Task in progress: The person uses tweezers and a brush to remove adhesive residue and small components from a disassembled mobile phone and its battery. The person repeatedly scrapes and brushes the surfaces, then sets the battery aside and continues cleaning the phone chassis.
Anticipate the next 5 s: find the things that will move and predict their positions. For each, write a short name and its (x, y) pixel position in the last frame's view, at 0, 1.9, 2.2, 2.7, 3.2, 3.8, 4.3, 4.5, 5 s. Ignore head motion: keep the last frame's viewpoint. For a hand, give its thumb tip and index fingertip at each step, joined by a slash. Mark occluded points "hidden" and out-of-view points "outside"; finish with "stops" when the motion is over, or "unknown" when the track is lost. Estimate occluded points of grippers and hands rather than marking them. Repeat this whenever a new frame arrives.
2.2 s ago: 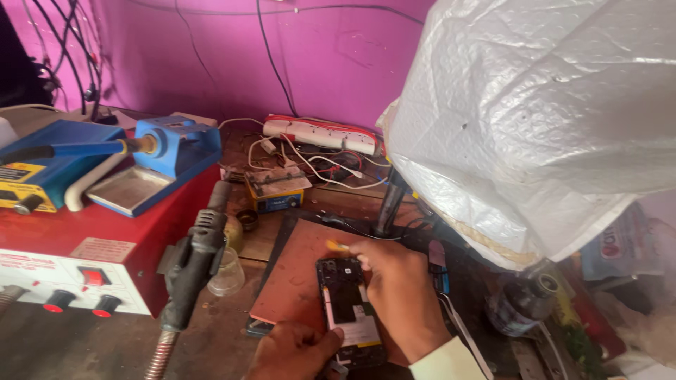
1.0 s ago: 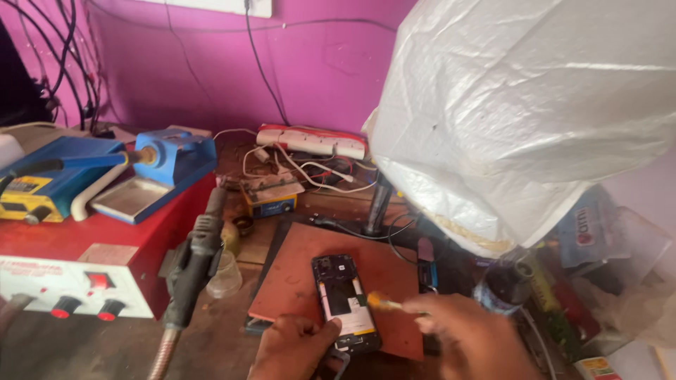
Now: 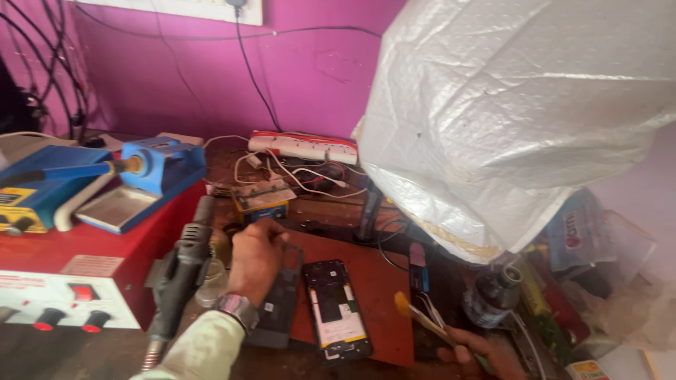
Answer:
opened black phone chassis: (337, 310) (347, 349) (343, 349) (341, 343) stops
small brush with yellow bristles: (431, 325) (401, 293) stops
curved metal tweezers: (436, 318) (436, 318) (439, 321) (434, 358) (417, 348) (416, 360) (415, 359) (416, 357) (413, 346)
left hand: (285, 230)/(281, 230) (321, 355)/(295, 353) (323, 351)/(294, 345) (330, 355)/(308, 344) (330, 348)/(305, 344) (333, 349)/(308, 342) stops
right hand: (460, 344)/(456, 330) (434, 330)/(446, 302) (449, 341)/(458, 332) (437, 374)/(432, 352) (418, 344)/(408, 344) (401, 362)/(411, 355) (392, 351)/(403, 350) (396, 353)/(406, 352) (395, 346)/(408, 346)

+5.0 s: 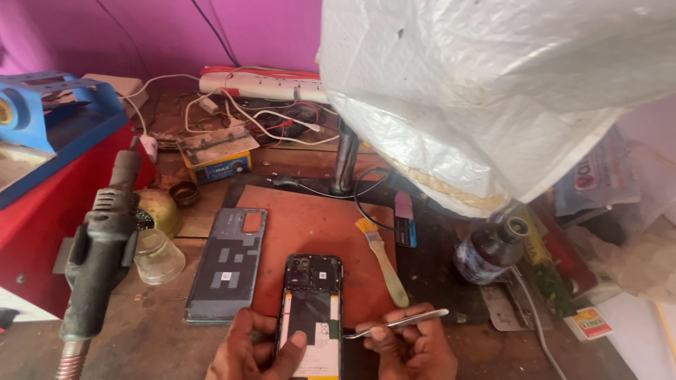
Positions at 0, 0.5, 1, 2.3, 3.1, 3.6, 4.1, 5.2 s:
curved metal tweezers: (399, 323) (395, 327) (399, 329) hidden hidden hidden (420, 322) (389, 298)
left hand: (300, 333)/(275, 327) (297, 330)/(273, 325) (301, 333)/(277, 327) (276, 327)/(288, 333) (276, 327)/(290, 332) (276, 328)/(291, 332) (282, 328)/(264, 328) (294, 325)/(263, 325)
right hand: (378, 323)/(394, 322) (375, 324)/(391, 320) (375, 322)/(392, 321) (374, 355)/(367, 318) (364, 344)/(358, 312) (365, 315)/(368, 309) (451, 290)/(407, 289) (369, 297)/(369, 285)

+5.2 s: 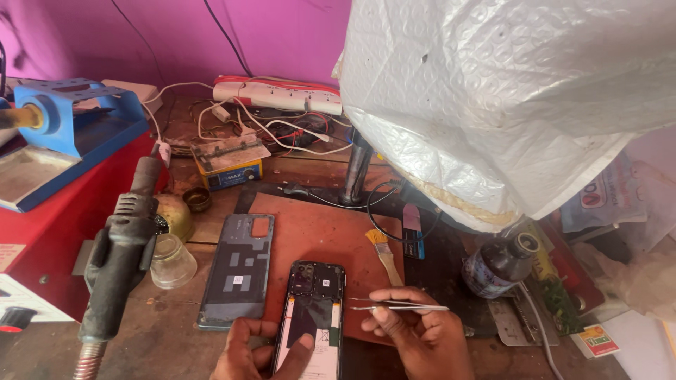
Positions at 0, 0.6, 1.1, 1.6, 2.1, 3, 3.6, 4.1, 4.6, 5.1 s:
right hand: (379, 305)/(379, 294) (371, 308)/(368, 304) (369, 311)/(365, 313) (372, 314)/(370, 311) (370, 319)/(368, 319) (371, 307)/(370, 305) stops

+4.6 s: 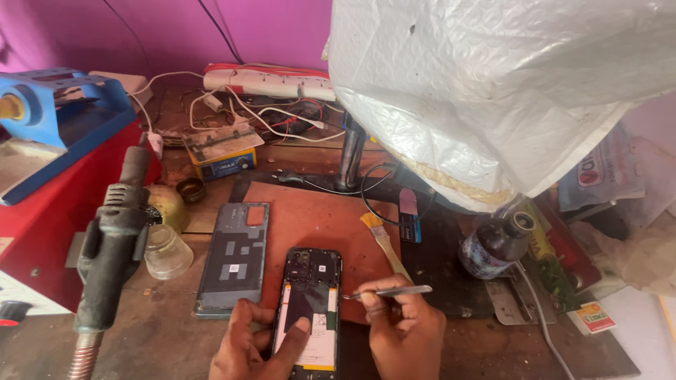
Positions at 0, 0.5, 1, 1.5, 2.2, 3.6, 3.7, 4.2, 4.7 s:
curved metal tweezers: (389, 292) (391, 296) (391, 293) (393, 294) (395, 289) (389, 292) (391, 292) (487, 337) (471, 345)
left hand: (303, 318)/(274, 314) (305, 315)/(276, 314) (300, 316)/(281, 314) (299, 317)/(280, 316) (298, 316)/(279, 315) (301, 323)/(277, 320) (301, 323)/(276, 320) (313, 320)/(280, 325) (302, 333)/(263, 332)
right hand: (364, 294)/(363, 293) (366, 294)/(365, 291) (367, 291)/(366, 290) (369, 293)/(367, 288) (371, 290)/(370, 286) (366, 293)/(366, 293) (367, 294)/(366, 295) (451, 327)/(458, 321) (476, 347)/(486, 332)

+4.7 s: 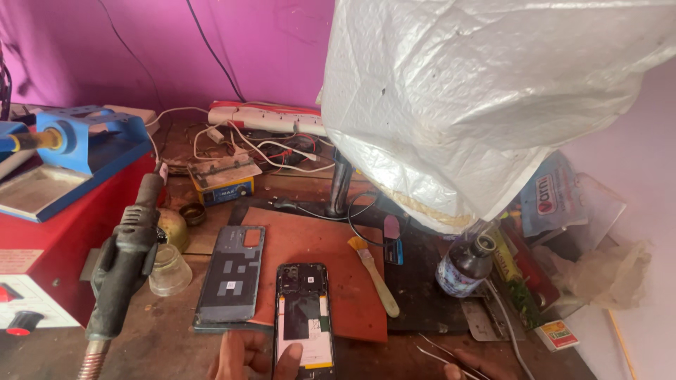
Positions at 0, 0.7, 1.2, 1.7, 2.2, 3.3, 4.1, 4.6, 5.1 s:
curved metal tweezers: (451, 359) hidden hidden (392, 378) (400, 374) hidden hidden hidden (320, 357)
dark open bottle with label: (465, 266) (465, 266) (484, 262) (459, 341) (469, 318) (476, 305) (478, 304) (475, 287) (459, 265)
left hand: (295, 336)/(261, 335) (358, 353)/(359, 354) (364, 356)/(360, 344) (375, 366)/(369, 348) (389, 375)/(382, 351) (314, 312)/(333, 299) (298, 305)/(352, 291) (298, 305)/(346, 295) (323, 325)/(320, 303)
right hand: (455, 360)/(464, 346) (490, 318)/(522, 291) (473, 287)/(510, 252) (463, 364)/(453, 333) (462, 361)/(447, 343) (473, 334)/(496, 286) (478, 325)/(507, 283) (475, 305)/(507, 273) (455, 283)/(478, 255)

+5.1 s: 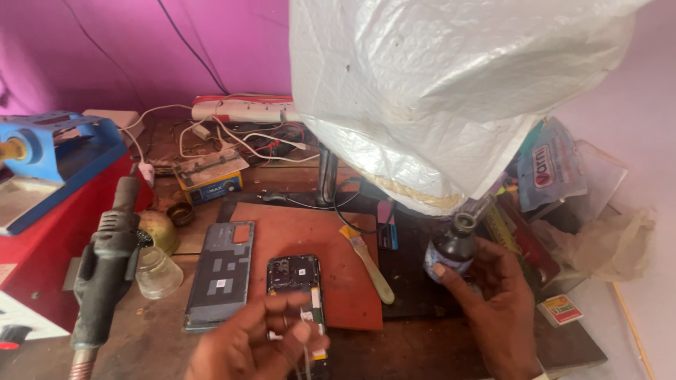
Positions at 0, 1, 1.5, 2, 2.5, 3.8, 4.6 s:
opened black phone chassis: (295, 301) (295, 301) (291, 314) (286, 318) (286, 311) (293, 302) (293, 304)
curved metal tweezers: (306, 357) (367, 354) (385, 302) (398, 320) (375, 324) (373, 311) (376, 315)
left hand: (307, 324)/(304, 302) (335, 326)/(323, 323) (313, 353)/(290, 302) (289, 356)/(274, 312) (292, 346)/(277, 310) (295, 341)/(281, 302) (302, 337)/(286, 302)
right hand: (443, 270)/(466, 240) (379, 365)/(381, 342) (379, 308)/(380, 294) (379, 315)/(382, 308) (356, 321)/(358, 312) (346, 307)/(353, 304) (342, 310)/(344, 308)

